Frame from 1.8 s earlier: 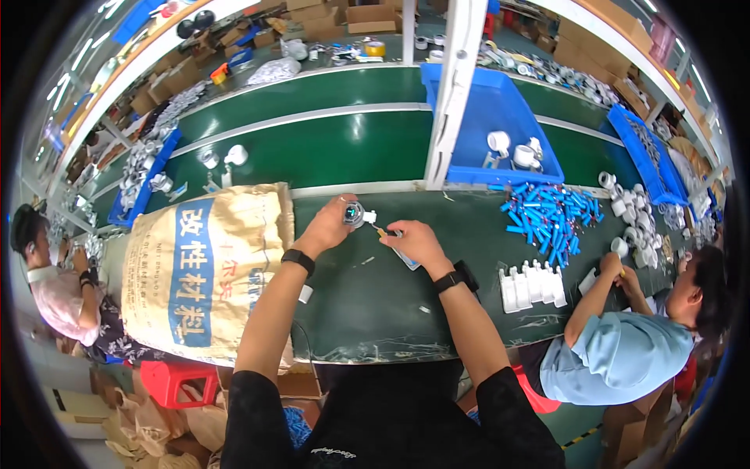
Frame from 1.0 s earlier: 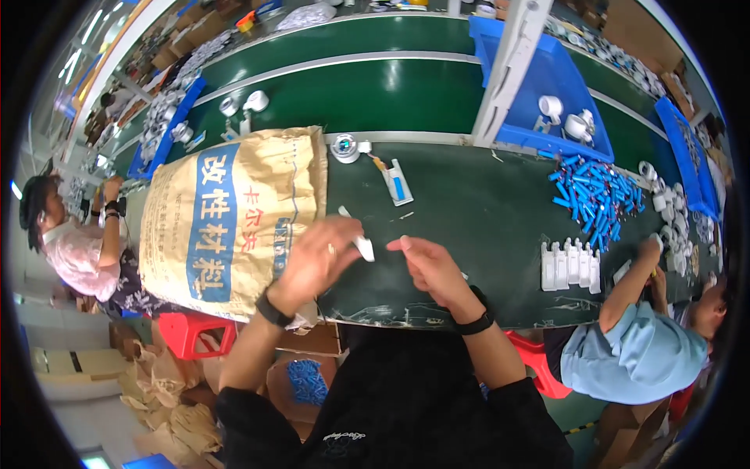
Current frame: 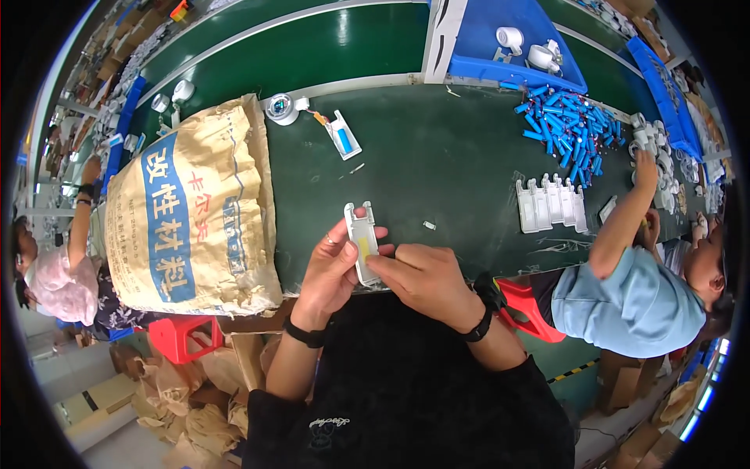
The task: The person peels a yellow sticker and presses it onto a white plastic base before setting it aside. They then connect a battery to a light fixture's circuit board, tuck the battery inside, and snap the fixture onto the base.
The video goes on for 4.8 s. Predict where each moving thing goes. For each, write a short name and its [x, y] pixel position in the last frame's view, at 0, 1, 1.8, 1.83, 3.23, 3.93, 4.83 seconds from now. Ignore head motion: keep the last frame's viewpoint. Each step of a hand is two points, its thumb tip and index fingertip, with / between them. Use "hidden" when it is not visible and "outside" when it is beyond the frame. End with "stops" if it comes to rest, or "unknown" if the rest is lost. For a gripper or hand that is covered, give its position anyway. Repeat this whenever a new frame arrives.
white plastic base: [364, 244] [385, 251] [381, 241] [381, 241] [510, 203] stops
yellow sticker strip: [364, 246] [385, 257] [381, 245] [382, 245] [555, 267] [339, 340] hidden
left hand: [349, 242]/[361, 210] [383, 248]/[390, 218] [372, 226]/[388, 211] [372, 226]/[388, 212] [501, 223]/[474, 196] [321, 355]/[320, 344] [299, 292]/[291, 285]
right hand: [383, 269]/[373, 263] [399, 269]/[396, 259] [394, 266]/[391, 260] [393, 266]/[389, 259] [564, 272]/[561, 270] [326, 335]/[337, 339] [290, 287]/[282, 296]

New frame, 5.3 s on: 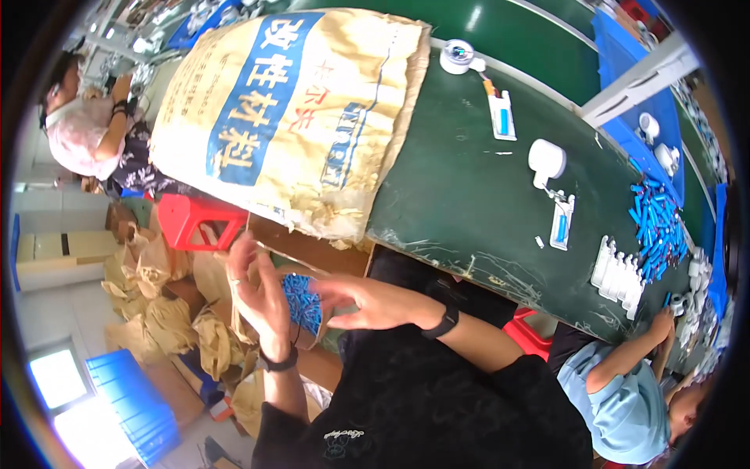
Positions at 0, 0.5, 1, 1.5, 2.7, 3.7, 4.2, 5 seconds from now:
round white light fixture with wired battery base: [457, 56] [457, 56] [457, 56] [457, 56] [457, 56] [452, 51] [471, 53] [479, 55]
large tan printed sack: [287, 117] [277, 99] [267, 89] [272, 91] [261, 95] stops
heap of white plastic bases: hidden [354, 134] [354, 134] [380, 109] [432, 101] [437, 136] stops
left hand: [263, 257]/[246, 236] [284, 122]/[278, 134] [244, 143]/[248, 128] [242, 136]/[244, 123] [304, 149]/[304, 123] [494, 81]/[467, 80] [488, 67]/[489, 70] [507, 79]/[505, 88]
right hand: [335, 323]/[314, 289] [444, 181]/[442, 175] [219, 149]/[205, 116] [264, 148]/[255, 125] [326, 116]/[308, 91] [555, 203]/[564, 192] [542, 199]/[547, 188] [540, 200]/[546, 198]

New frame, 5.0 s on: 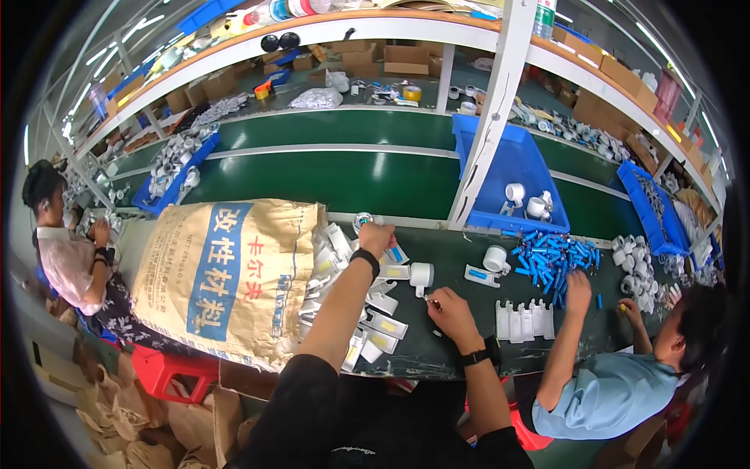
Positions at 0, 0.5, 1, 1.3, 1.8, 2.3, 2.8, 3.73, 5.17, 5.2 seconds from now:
round white light fixture with wired battery base: [363, 222] [364, 223] [357, 221] [353, 220] [358, 170] [289, 184] stops
round white light fixture with wired battery base: [422, 277] [421, 277] [421, 279] [416, 266] [393, 185] [329, 182] stops
round white light fixture with wired battery base: [496, 259] [496, 259] [496, 259] [496, 259] [496, 259] [498, 253] [437, 262] [438, 251] [438, 263] [440, 264]
right hand: [432, 304]/[434, 301] [433, 305]/[435, 301] [435, 307]/[437, 303] [432, 275]/[434, 263] [399, 188]/[403, 180] [490, 255]/[502, 238] [441, 286]/[463, 252] [459, 276]/[467, 269] [448, 293]/[454, 289] [450, 294]/[455, 289]

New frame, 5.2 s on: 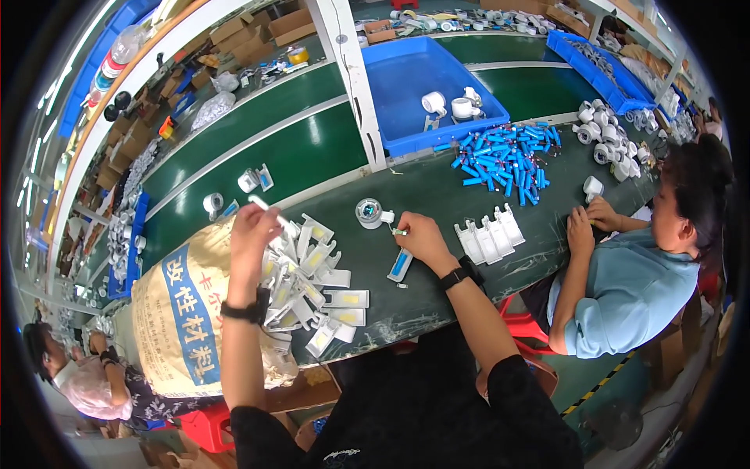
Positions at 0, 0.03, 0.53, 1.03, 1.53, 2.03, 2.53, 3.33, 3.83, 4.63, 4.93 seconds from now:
round white light fixture with wired battery base: [370, 213] [373, 212] [346, 196] [285, 140] [270, 151] stops
white plastic base: [270, 212] [266, 217] [283, 358] [299, 367] [348, 315] [373, 317] [364, 302] [389, 306] [436, 262] [470, 242] [470, 242]
yellow sticker strip: hidden hidden hidden hidden hidden [376, 321] [369, 305] [392, 306] [498, 290] hidden hidden
left hand: [274, 211]/[267, 207] [273, 221]/[266, 217] [292, 366]/[281, 348] [317, 372]/[290, 356] [343, 321]/[345, 320] [362, 318]/[378, 304] [356, 305]/[362, 282] [384, 312]/[383, 291] [432, 275]/[417, 260] [332, 334]/[317, 319] [332, 336]/[312, 326]
right hand: [400, 237]/[405, 229] [402, 236]/[406, 230] [359, 219]/[368, 198] [313, 158]/[322, 134] [358, 302]/[351, 303] [436, 205]/[445, 192] [384, 322]/[374, 315] [408, 305]/[409, 299] [505, 295]/[506, 292] [453, 318]/[451, 312] [409, 325]/[397, 324]

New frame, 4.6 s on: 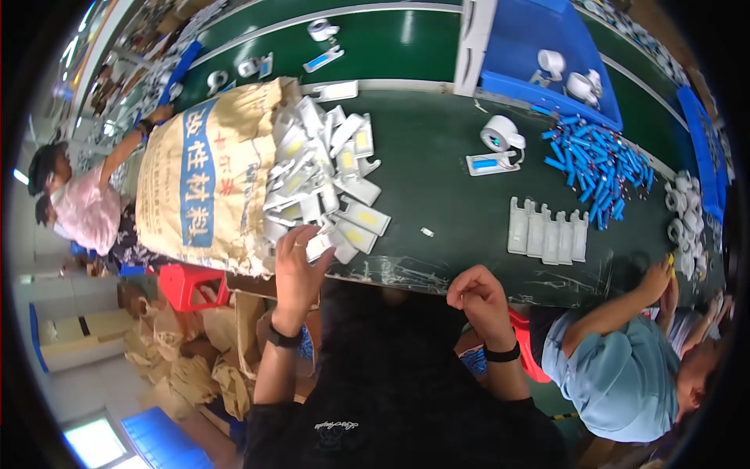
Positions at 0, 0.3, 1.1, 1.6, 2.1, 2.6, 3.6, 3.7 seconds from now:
white plastic base: [319, 245] [314, 241] [410, 269] [413, 260] [427, 268] [498, 217] [511, 221] [511, 221]
white plastic base: hidden hidden hidden [337, 239] [337, 239] [337, 239] [364, 279] [363, 285]
yellow sticker strip: hidden [312, 243] [407, 270] [411, 264] [428, 267] [509, 296] hidden hidden
left hand: [331, 249]/[322, 228] [332, 251]/[315, 232] [391, 271]/[404, 233] [404, 264]/[420, 230] [418, 266]/[432, 235] [487, 234]/[481, 207] [347, 263]/[358, 257] [353, 266]/[364, 264]
right hand: [463, 297]/[465, 290] [416, 281]/[404, 274] [425, 291]/[433, 274] [416, 293]/[413, 286] [439, 280]/[445, 277] [514, 301]/[516, 301] [376, 270]/[369, 286] [362, 278]/[358, 297]

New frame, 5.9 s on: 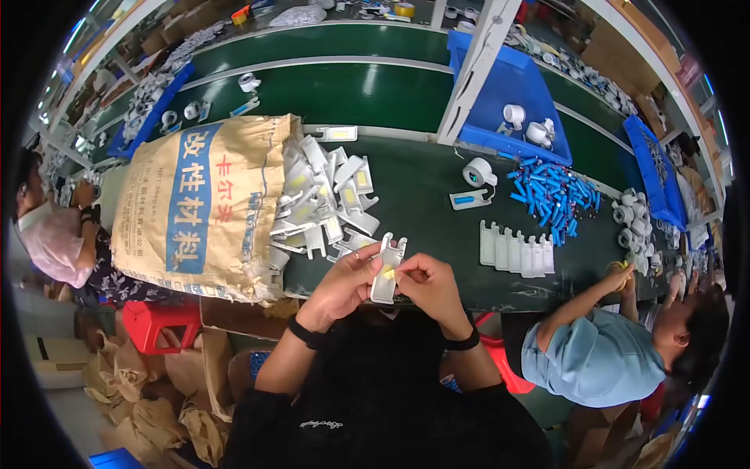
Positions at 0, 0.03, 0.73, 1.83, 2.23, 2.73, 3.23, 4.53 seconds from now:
white plastic base: [387, 270] [393, 270] [474, 247] stops
white plastic base: [360, 240] [360, 240] [378, 252] [373, 296] [377, 279] [387, 277] [396, 280] [452, 244]
white plastic base: [374, 256] [374, 256] [374, 256] [374, 256] [374, 256] [374, 256] [374, 256] [406, 269]
yellow sticker strip: hidden hidden hidden [377, 293] [383, 282] [385, 283] [395, 285] hidden
left hand: [377, 259]/[392, 246] [383, 258]/[397, 246] [384, 261]/[394, 240] [356, 280]/[373, 279] [375, 287]/[370, 253] [374, 282]/[380, 255] [385, 284]/[391, 262] [393, 282]/[388, 235]
right hand: [394, 276]/[398, 274] [403, 273]/[407, 271] [512, 288]/[504, 299] [391, 280]/[400, 275] [398, 282]/[401, 291] [394, 303]/[390, 294] [400, 297]/[404, 293] [411, 281]/[407, 293]

